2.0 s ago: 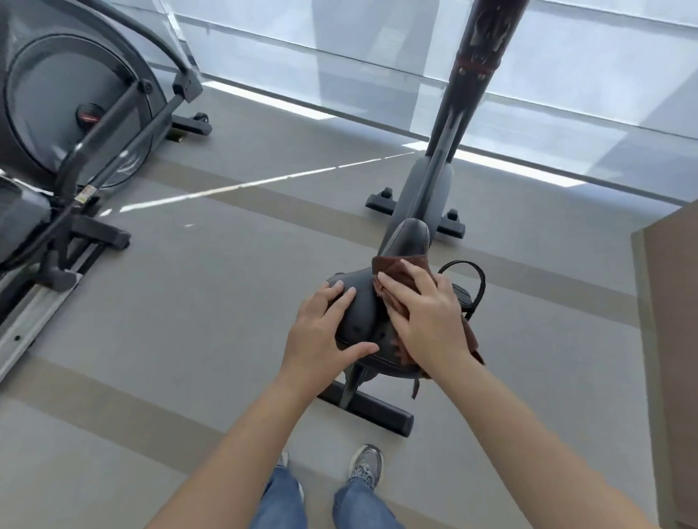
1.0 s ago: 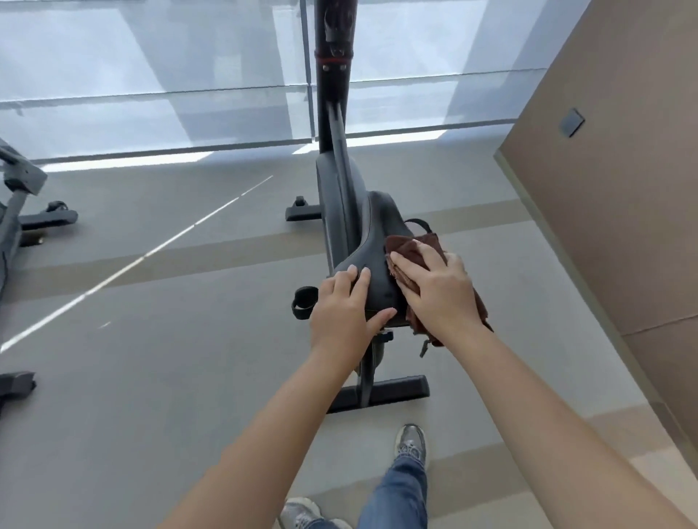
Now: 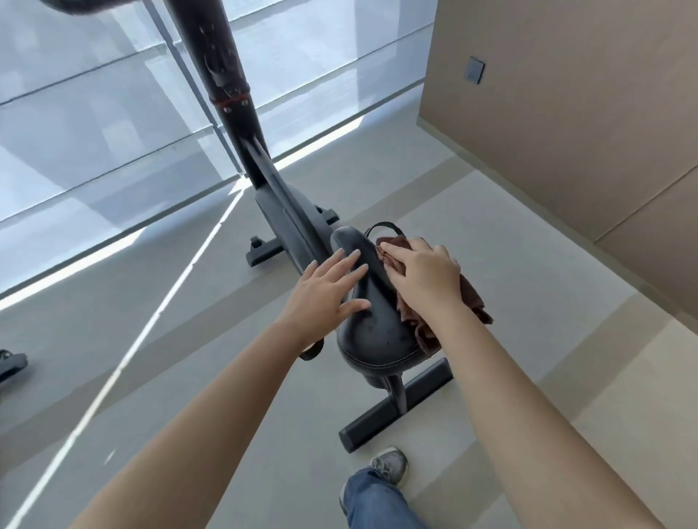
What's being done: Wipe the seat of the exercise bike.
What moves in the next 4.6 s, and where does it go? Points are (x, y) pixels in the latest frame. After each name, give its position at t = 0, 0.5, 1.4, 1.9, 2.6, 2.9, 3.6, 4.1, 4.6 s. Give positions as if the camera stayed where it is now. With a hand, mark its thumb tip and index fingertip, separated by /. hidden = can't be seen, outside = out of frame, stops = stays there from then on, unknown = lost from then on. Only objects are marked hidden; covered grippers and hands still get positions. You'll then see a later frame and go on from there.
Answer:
brown cleaning rag: (425, 292) (434, 294) (410, 318) (387, 324) (381, 312) (385, 313) (391, 351) (420, 341) (454, 329)
left hand: (369, 300)/(367, 259) (362, 286)/(370, 257) (359, 278)/(370, 253) (357, 273)/(370, 252) (353, 261)/(370, 246) (354, 260)/(371, 246) (357, 301)/(384, 266) (353, 320)/(389, 277) (363, 320)/(394, 277)
right hand: (387, 259)/(383, 238) (399, 258)/(400, 242) (389, 282)/(407, 266) (371, 281)/(393, 271) (367, 274)/(390, 265) (373, 270)/(393, 258) (407, 325)/(433, 313) (433, 312)/(455, 293) (454, 298)/(463, 274)

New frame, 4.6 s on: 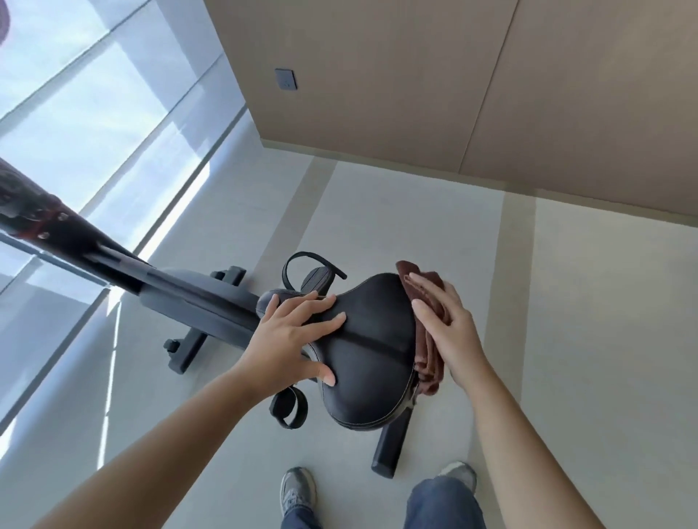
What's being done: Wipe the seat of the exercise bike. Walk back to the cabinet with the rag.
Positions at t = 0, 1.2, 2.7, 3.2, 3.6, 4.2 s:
brown cleaning rag: (428, 329) (417, 294) (369, 409) (357, 465) outside hidden
left hand: (343, 378)/(344, 315) (346, 368)/(342, 308) (342, 365)/(345, 307) (312, 400)/(323, 378) (423, 470)/(451, 457) outside
right hand: (410, 301)/(404, 275) (389, 275)/(377, 263) (388, 380)/(422, 369) (371, 426)/(407, 404) outside/(542, 528) unknown

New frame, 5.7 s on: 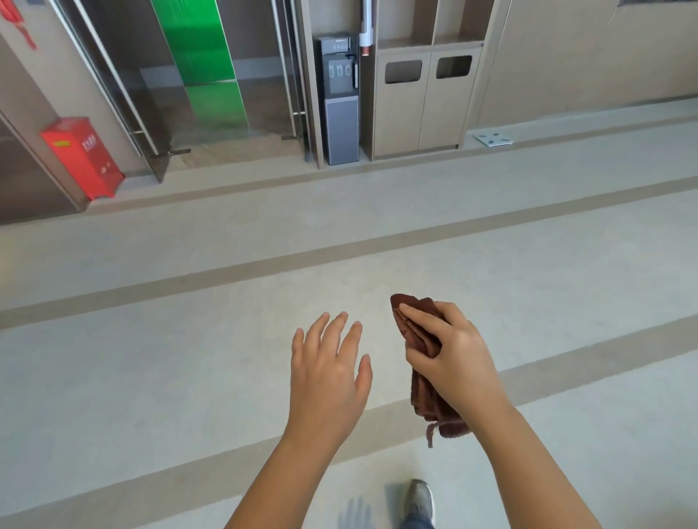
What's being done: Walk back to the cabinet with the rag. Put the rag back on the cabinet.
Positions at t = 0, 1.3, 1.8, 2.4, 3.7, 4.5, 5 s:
brown cleaning rag: (428, 365) (372, 98) (395, 70) (355, 51) (357, 10) outside outside
left hand: (361, 364)/(354, 333) (356, 106)/(354, 101) (377, 76)/(375, 73) (344, 55)/(342, 52) (345, 5)/(344, 2) outside outside
right hand: (410, 346)/(400, 303) (366, 97)/(364, 82) (389, 69)/(388, 59) (350, 50)/(349, 43) (353, 8)/(351, 0) outside outside

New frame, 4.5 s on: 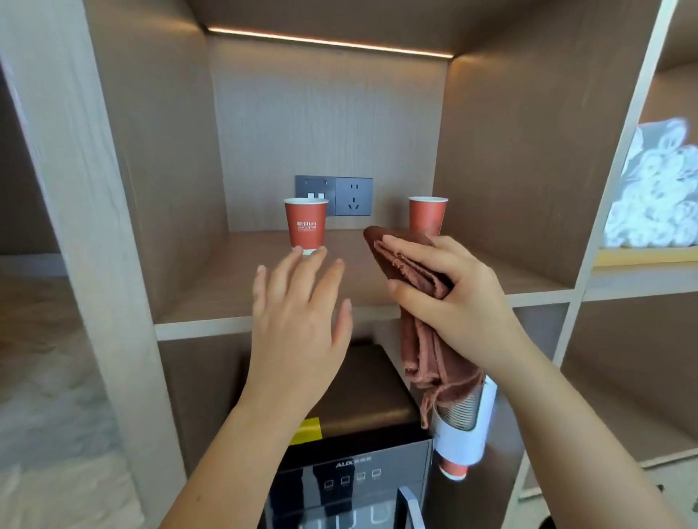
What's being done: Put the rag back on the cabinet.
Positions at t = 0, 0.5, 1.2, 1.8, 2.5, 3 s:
brown cleaning rag: (425, 322) (361, 267) (362, 264) (340, 271) (226, 273) (224, 270)
left hand: (339, 305)/(333, 266) (296, 274)/(286, 244) (301, 270)/(286, 251) (287, 280)/(272, 255) (197, 297)/(165, 245) (208, 308)/(191, 267)
right hand: (390, 284)/(381, 234) (323, 242)/(308, 217) (385, 274)/(359, 238) (356, 288)/(338, 254) (232, 289)/(228, 258) (241, 289)/(238, 256)

